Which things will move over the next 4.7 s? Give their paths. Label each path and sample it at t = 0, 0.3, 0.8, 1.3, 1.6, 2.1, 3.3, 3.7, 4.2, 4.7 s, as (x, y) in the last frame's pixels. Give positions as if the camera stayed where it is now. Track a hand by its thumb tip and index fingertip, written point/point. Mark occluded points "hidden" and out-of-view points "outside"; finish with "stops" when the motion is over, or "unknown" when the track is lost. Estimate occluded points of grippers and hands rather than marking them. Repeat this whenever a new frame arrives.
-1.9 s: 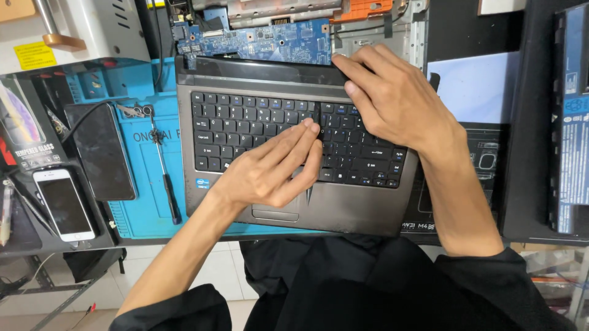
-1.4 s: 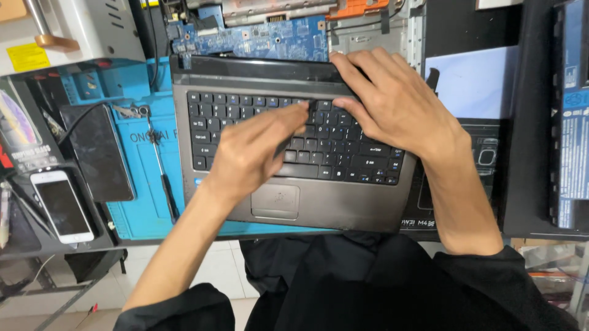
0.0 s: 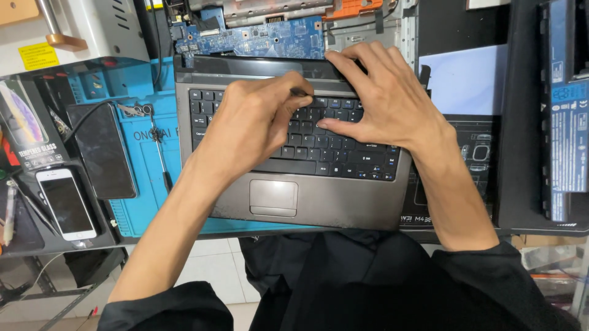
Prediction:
black plastic pry tool: (300, 93) (301, 90) (297, 96) (276, 121) (272, 135) (262, 119) (249, 118) (247, 113) (249, 114) (265, 142)
left hand: (299, 102)/(304, 92) (299, 99)/(303, 91) (300, 103)/(305, 91) (273, 125)/(281, 106) (272, 136)/(281, 116) (270, 116)/(274, 104) (260, 116)/(261, 105) (257, 114)/(262, 101) (258, 112)/(264, 101) (271, 137)/(268, 123)
right hand: (324, 126)/(330, 54) (323, 126)/(330, 54) (324, 125)/(331, 56) (319, 131)/(329, 57) (319, 132)/(328, 58) (319, 131)/(328, 60) (318, 133)/(330, 61) (317, 134)/(329, 60) (322, 110)/(330, 63) (320, 107)/(328, 60)

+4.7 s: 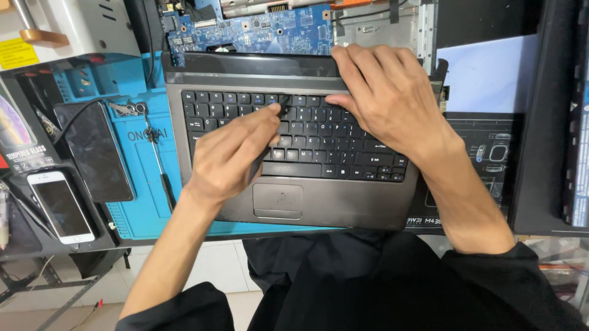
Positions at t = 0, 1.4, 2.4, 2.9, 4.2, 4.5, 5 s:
black plastic pry tool: (270, 140) (295, 107) (306, 91) (306, 104) (287, 131) (308, 132) (326, 141)
left hand: (277, 133)/(274, 119) (284, 117)/(303, 96) (292, 102)/(309, 88) (288, 115)/(313, 91) (296, 125)/(298, 117) (318, 128)/(324, 111) (328, 129)/(332, 120)
right hand: (329, 101)/(339, 49) (354, 123)/(344, 52) (368, 143)/(379, 45) (371, 136)/(382, 42) (369, 110)/(378, 49) (366, 94)/(375, 43) (362, 91)/(370, 44)

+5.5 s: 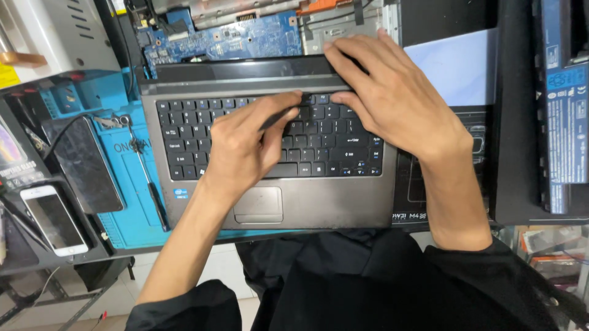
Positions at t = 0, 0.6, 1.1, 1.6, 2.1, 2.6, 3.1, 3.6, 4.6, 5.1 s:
black plastic pry tool: (281, 114) (285, 93) (284, 88) (289, 91) (294, 138) (274, 113) (305, 145) (314, 147) (301, 143) (310, 146)
left hand: (291, 112)/(294, 98) (297, 94)/(297, 90) (296, 90)/(296, 86) (296, 93)/(296, 88) (299, 131)/(303, 114) (282, 108)/(288, 94) (304, 132)/(304, 124) (312, 132)/(313, 130) (305, 131)/(307, 116) (317, 135)/(317, 122)
right hand: (333, 100)/(326, 47) (340, 80)/(331, 45) (335, 88)/(331, 47) (333, 91)/(330, 48) (332, 91)/(327, 46) (333, 95)/(327, 46) (339, 86)/(328, 51) (367, 60)/(368, 56) (370, 97)/(358, 48) (378, 75)/(364, 45)

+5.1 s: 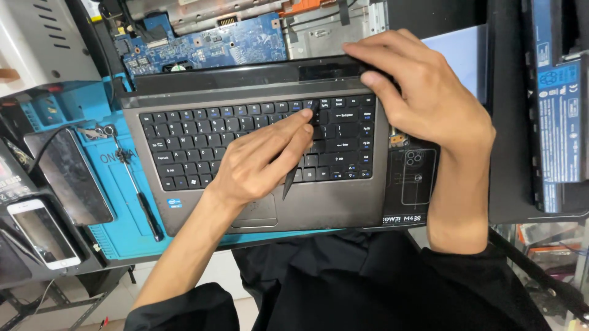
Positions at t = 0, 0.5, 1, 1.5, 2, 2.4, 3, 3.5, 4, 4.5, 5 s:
black plastic pry tool: (300, 152) (304, 145) (282, 142) (340, 141) (353, 139) (343, 104) (358, 118) (343, 104) (364, 132) (351, 97) (360, 151)
left hand: (307, 140)/(306, 127) (311, 137)/(313, 122) (302, 129)/(304, 112) (342, 139)/(355, 118) (348, 131)/(366, 110) (355, 109)/(363, 92) (341, 128)/(369, 109) (352, 111)/(364, 90) (347, 128)/(373, 106) (358, 101)/(367, 87) (360, 127)/(368, 118)
right hand: (367, 77)/(352, 47) (368, 52)/(367, 61) (383, 70)/(363, 52) (378, 58)/(368, 44) (374, 61)/(365, 49) (369, 64)/(361, 50) (369, 65)/(361, 49) (366, 65)/(359, 51) (369, 64)/(362, 48) (364, 66)/(357, 50) (363, 68)/(357, 51)

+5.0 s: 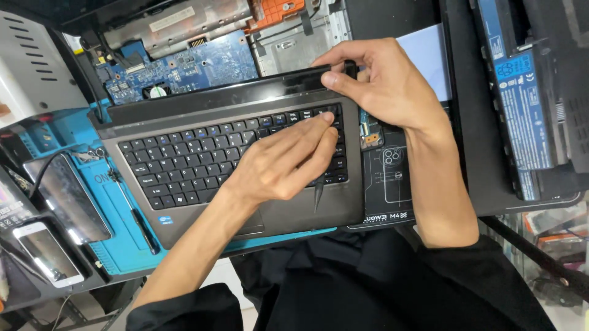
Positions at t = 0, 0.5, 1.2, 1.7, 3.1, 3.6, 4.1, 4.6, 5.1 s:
laptop top case with keyboard: (239, 166) (242, 168) (242, 167) (238, 168) (248, 176) (250, 173) (235, 182) (237, 183) (243, 178)
black plastic pry tool: (324, 164) (309, 122) (333, 153) (286, 165) (244, 237) (152, 238) (136, 209) (122, 204) (130, 210)
left hand: (323, 139)/(327, 131) (321, 121)/(327, 105) (328, 144)/(332, 131) (293, 152)/(293, 140) (260, 225)/(255, 218) (161, 213)/(152, 206) (139, 194)/(139, 185) (126, 189)/(123, 182) (134, 190)/(128, 186)
right hand: (324, 82)/(318, 66) (324, 80)/(317, 68) (325, 80)/(319, 66) (322, 82)/(315, 69) (264, 128)/(255, 81) (235, 134)/(238, 92) (210, 147)/(183, 94) (179, 164)/(148, 112) (181, 161)/(152, 110)

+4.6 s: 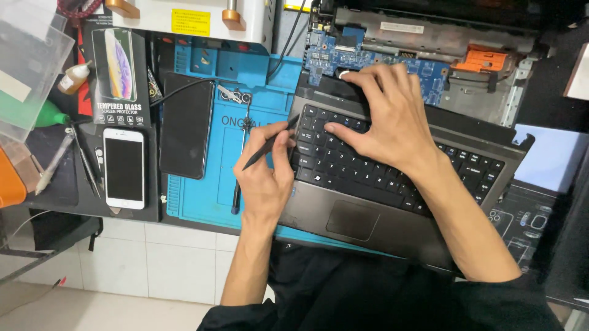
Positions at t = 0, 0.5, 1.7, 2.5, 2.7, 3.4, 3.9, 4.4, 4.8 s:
black plastic pry tool: (269, 144) (285, 154) (256, 112) (260, 108) (262, 107) (261, 107) (260, 100) (261, 98) (272, 111)
left hand: (281, 133)/(281, 125) (296, 137)/(297, 131) (271, 107)/(284, 110) (266, 100)/(282, 109) (264, 99)/(283, 109) (266, 98)/(284, 108) (265, 93)/(284, 99) (277, 93)/(291, 98) (285, 103)/(298, 105)
right hand: (330, 132)/(347, 77) (334, 130)/(353, 77) (333, 132)/(353, 78) (341, 121)/(354, 78) (322, 135)/(315, 101) (302, 151)/(315, 108) (307, 150)/(316, 87) (340, 118)/(323, 88) (338, 113)/(325, 89)

